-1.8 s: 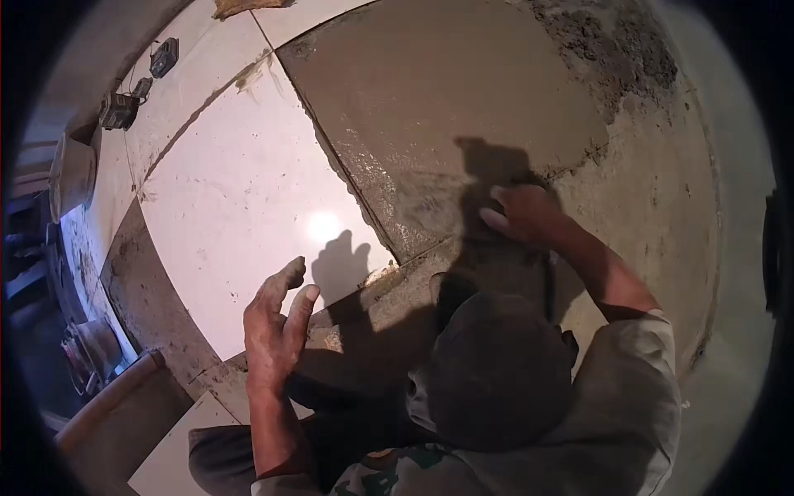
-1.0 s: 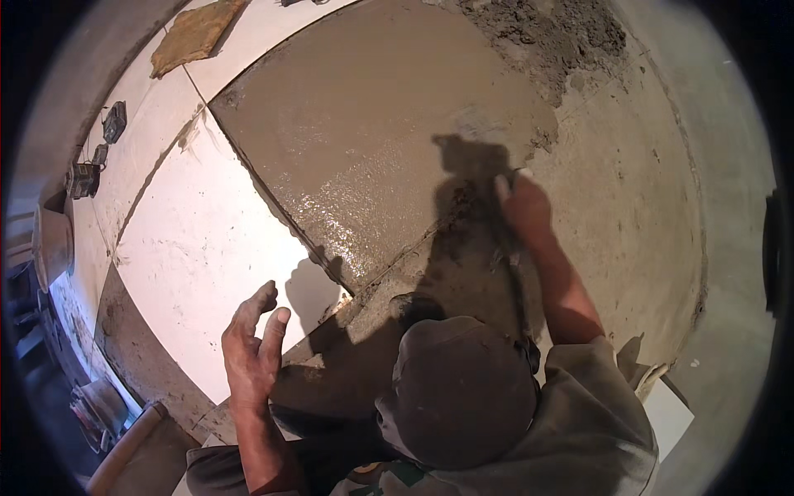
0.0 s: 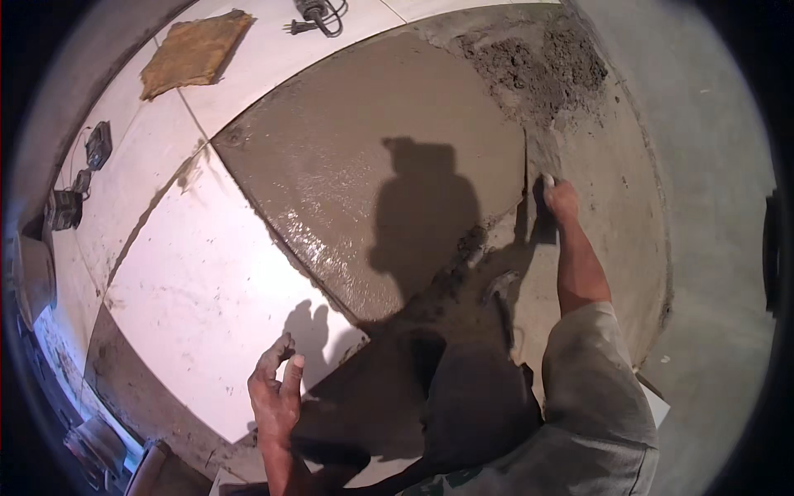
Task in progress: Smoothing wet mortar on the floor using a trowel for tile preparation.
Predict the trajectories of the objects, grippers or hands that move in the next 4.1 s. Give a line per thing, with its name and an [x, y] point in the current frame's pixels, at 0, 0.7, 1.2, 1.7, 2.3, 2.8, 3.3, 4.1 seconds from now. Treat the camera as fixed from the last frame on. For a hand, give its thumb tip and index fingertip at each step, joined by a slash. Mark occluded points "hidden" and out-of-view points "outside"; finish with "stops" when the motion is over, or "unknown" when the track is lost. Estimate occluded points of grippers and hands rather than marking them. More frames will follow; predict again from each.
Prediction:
rectangular steel trowel: [543, 176] [644, 365] [696, 380] [730, 319] [651, 164] [561, 108] [539, 93] [496, 161]
claw hammer: [501, 304] [501, 304] [501, 304] [501, 304] [501, 304] [501, 304] [502, 294] [528, 337]
right hand: [545, 175]/[554, 187] [652, 357]/[653, 341] [705, 379]/[700, 373] [736, 316]/[728, 322] [660, 163]/[654, 163] [546, 93]/[548, 99] [534, 66]/[534, 72] [533, 175]/[527, 151]

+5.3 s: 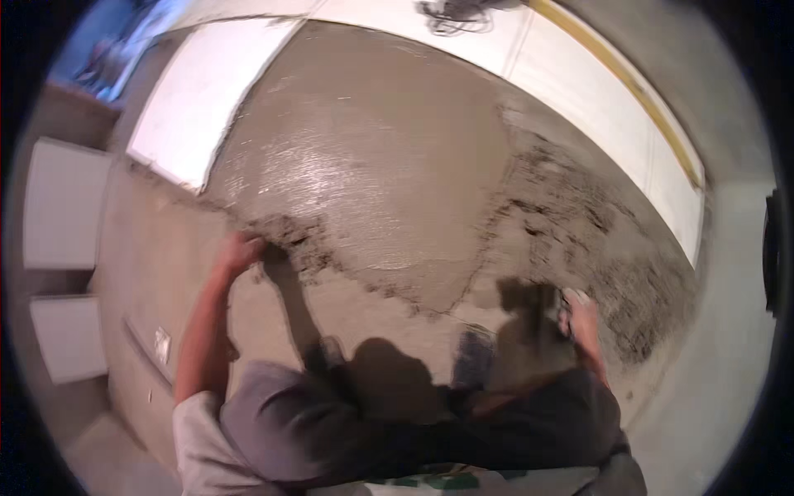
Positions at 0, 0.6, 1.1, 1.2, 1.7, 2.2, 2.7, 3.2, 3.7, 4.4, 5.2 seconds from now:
rectangular steel trowel: [556, 316] [472, 173] [314, 219] [275, 213] [421, 251] [326, 210] [259, 212] [259, 216] [356, 271] [244, 146] [382, 210]
left hand: [267, 241]/[267, 242] [222, 247]/[215, 239] [217, 238]/[198, 241] [217, 238]/[198, 241] [222, 237]/[202, 240] [223, 240]/[203, 244] [223, 239]/[202, 242] [225, 239]/[203, 241] [222, 242]/[201, 243] [219, 241]/[200, 244] [214, 236]/[195, 239]
right hand: [573, 295]/[571, 304] [488, 216]/[511, 214] [332, 233]/[356, 216] [294, 222]/[315, 204] [431, 254]/[429, 274] [318, 230]/[324, 247] [264, 229]/[289, 233] [273, 235]/[298, 230] [352, 296]/[378, 282] [220, 156]/[229, 167] [349, 226]/[345, 239]

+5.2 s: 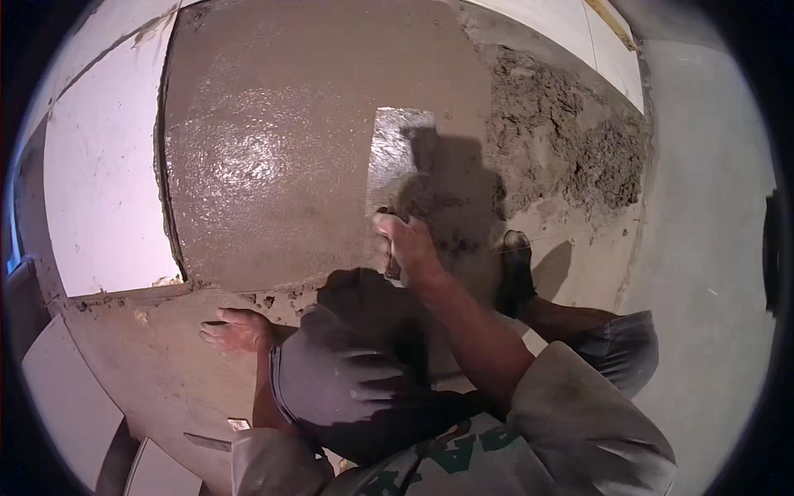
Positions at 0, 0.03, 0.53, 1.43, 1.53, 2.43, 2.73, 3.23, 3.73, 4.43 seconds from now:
rectangular steel trowel: [399, 186] [410, 185] [452, 205] [394, 194] [346, 204] [563, 173] [520, 187] [528, 188] [490, 202] [479, 226]
right hand: [376, 219]/[378, 233] [384, 220]/[386, 234] [445, 221]/[447, 233] [379, 229]/[386, 237] [347, 236]/[359, 244] [564, 168]/[565, 181] [533, 172]/[528, 184] [543, 183]/[537, 182] [486, 225]/[498, 222] [482, 246]/[490, 251]

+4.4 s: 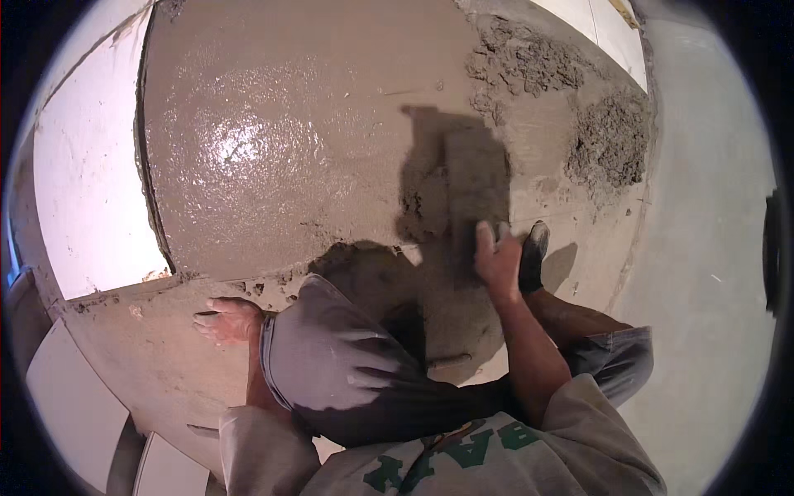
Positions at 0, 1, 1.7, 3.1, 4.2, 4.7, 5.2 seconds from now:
rectangular steel trowel: [476, 205] [375, 198] [400, 189] [425, 105] [197, 86] [396, 45] [216, 108]
right hand: [480, 225]/[489, 231] [385, 234]/[408, 237] [402, 189]/[396, 202] [453, 85]/[441, 101] [244, 79]/[264, 53] [398, 31]/[431, 25] [233, 104]/[264, 87]

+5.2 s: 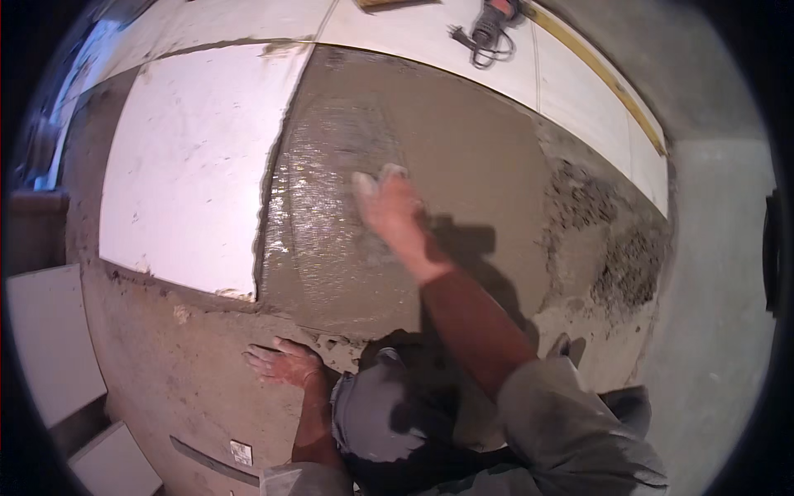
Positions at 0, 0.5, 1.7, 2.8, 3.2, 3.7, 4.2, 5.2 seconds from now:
rectangular steel trowel: [366, 180] [522, 229] [598, 258] [598, 258] [598, 258] [598, 258] [598, 258] [606, 256]
thin guide string: hidden hidden [458, 347] [483, 322] [485, 321] [502, 324] [503, 321] [524, 321]
left hand: [280, 334]/[252, 344] [265, 336]/[239, 346] [361, 376]/[338, 365] [417, 351]/[397, 352] [411, 354]/[388, 355] [409, 353]/[392, 354] [402, 361]/[385, 362] [410, 342]/[391, 340]
right hand: [370, 180]/[396, 177] [519, 227]/[530, 236] [534, 337]/[535, 329] [562, 301]/[567, 295] [559, 303]/[564, 297] [567, 291]/[573, 285] [594, 248]/[605, 239] [599, 234]/[599, 243]

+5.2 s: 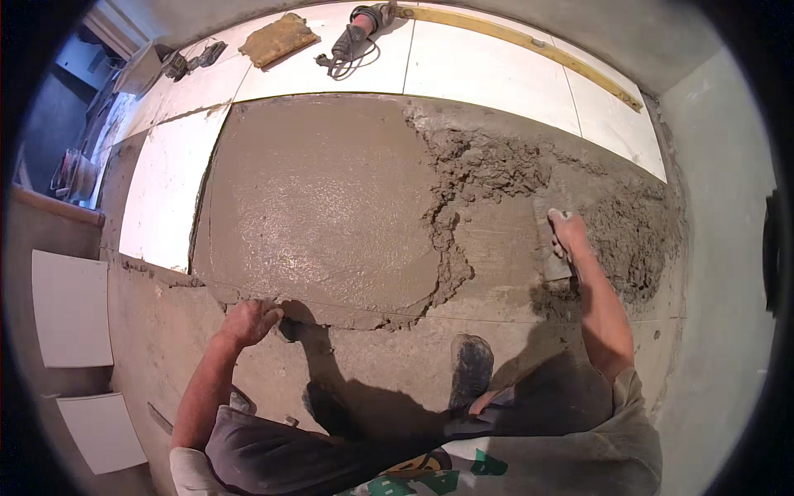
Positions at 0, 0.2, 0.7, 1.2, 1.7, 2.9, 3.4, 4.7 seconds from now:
rectangular steel trowel: [558, 233] [546, 240] [533, 248] [474, 228] [270, 120] [238, 152] [217, 159] [241, 160]
left hand: [276, 315]/[269, 315] [277, 313]/[271, 314] [273, 299]/[268, 302] [210, 289]/[208, 287] [199, 311]/[187, 318] [205, 317]/[194, 331] stops
right hand: [549, 211]/[557, 224] [538, 219]/[541, 236] [536, 224]/[537, 238] [496, 212]/[504, 224] [289, 133]/[309, 125] [250, 144]/[273, 143] [227, 141]/[239, 151] [251, 141]/[263, 154]

